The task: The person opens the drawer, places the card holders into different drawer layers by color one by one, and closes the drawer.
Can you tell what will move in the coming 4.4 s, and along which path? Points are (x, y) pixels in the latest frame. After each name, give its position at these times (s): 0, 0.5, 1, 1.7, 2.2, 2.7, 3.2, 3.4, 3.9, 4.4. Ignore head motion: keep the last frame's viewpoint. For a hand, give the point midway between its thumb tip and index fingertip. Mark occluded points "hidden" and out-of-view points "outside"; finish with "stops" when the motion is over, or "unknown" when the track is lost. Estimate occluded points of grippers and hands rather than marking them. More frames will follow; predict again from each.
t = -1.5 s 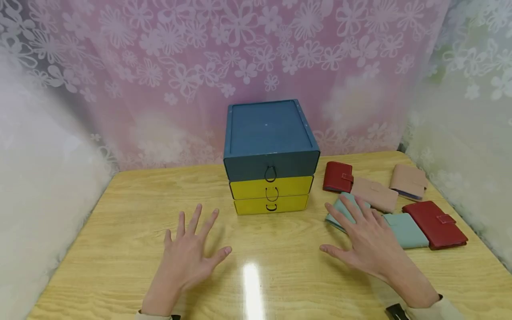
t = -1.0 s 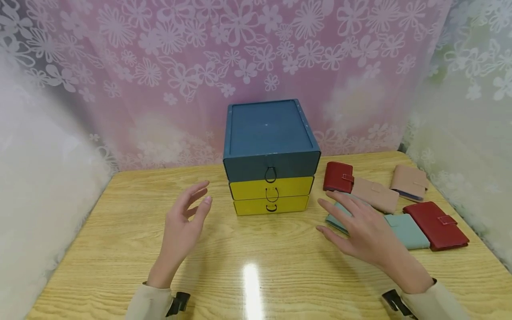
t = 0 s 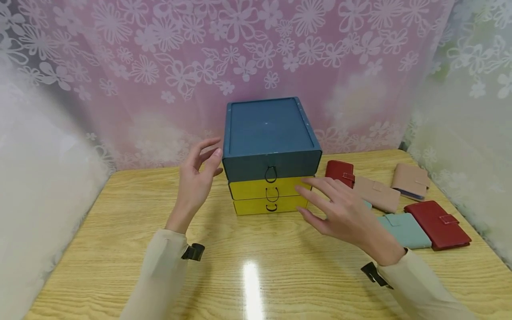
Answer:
left hand: (226, 146) (232, 138) stops
right hand: (302, 199) (290, 189) (281, 182) (279, 180) (280, 180) (280, 183) (281, 186) (282, 188) (283, 193) (283, 197)

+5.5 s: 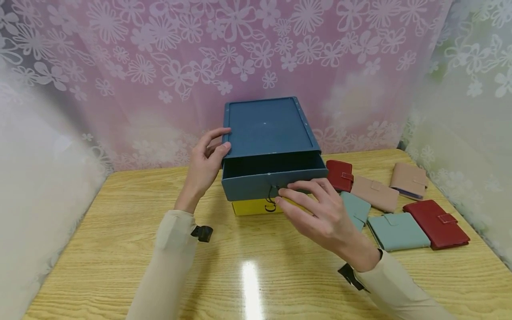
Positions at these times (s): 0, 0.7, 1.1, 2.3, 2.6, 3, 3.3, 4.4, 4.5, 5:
right hand: (284, 202) (286, 200) (285, 202) (286, 214) (287, 216) (290, 217) (300, 216) (345, 198) (346, 198) (351, 201)

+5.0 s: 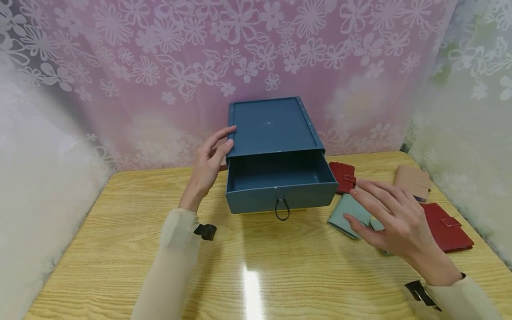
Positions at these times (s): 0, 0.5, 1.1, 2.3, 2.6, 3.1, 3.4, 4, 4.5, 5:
mint green card holder: (350, 215) (350, 215) (350, 215) (351, 208) (357, 207) (365, 203) (370, 204) (374, 202) (377, 197) (378, 188)
right hand: (353, 204) (347, 214) (344, 223) (349, 212) (356, 204) (367, 199) (374, 200) (383, 202) (390, 201) (398, 193)

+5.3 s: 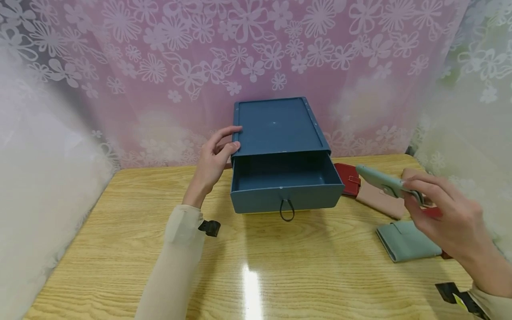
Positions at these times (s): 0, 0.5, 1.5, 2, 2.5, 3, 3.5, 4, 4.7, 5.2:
mint green card holder: (389, 184) (386, 171) (376, 159) (359, 159) (342, 158) (320, 163) (302, 165) (290, 167) (281, 169) (281, 175)
right hand: (411, 192) (411, 182) (411, 172) unknown

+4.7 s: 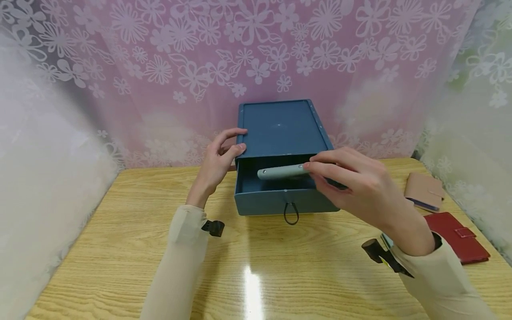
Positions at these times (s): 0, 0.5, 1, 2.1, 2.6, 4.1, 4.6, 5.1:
mint green card holder: (387, 240) (387, 240) (387, 240) (387, 240) (387, 240) (387, 240) (387, 240) (402, 244)
right hand: (313, 174) (312, 171) (332, 167) (365, 178) (375, 186) (383, 222) (385, 233) (390, 240)

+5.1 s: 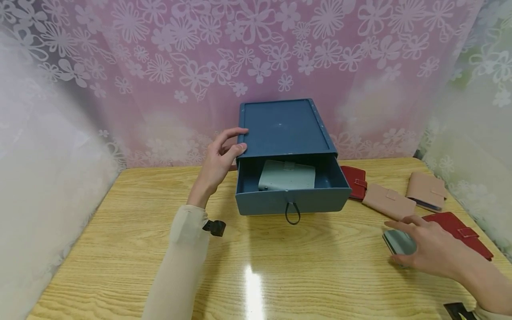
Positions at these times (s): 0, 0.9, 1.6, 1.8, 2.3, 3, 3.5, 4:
mint green card holder: (406, 244) (404, 234) (409, 225) (413, 226) (409, 235) (411, 231) (413, 214) (413, 204)
pale pink card holder: (390, 203) (390, 203) (387, 201) (385, 201) (378, 206) stops
right hand: (392, 240) (396, 225) (398, 222) (405, 221) (409, 221) (419, 225) (423, 211) (431, 207)

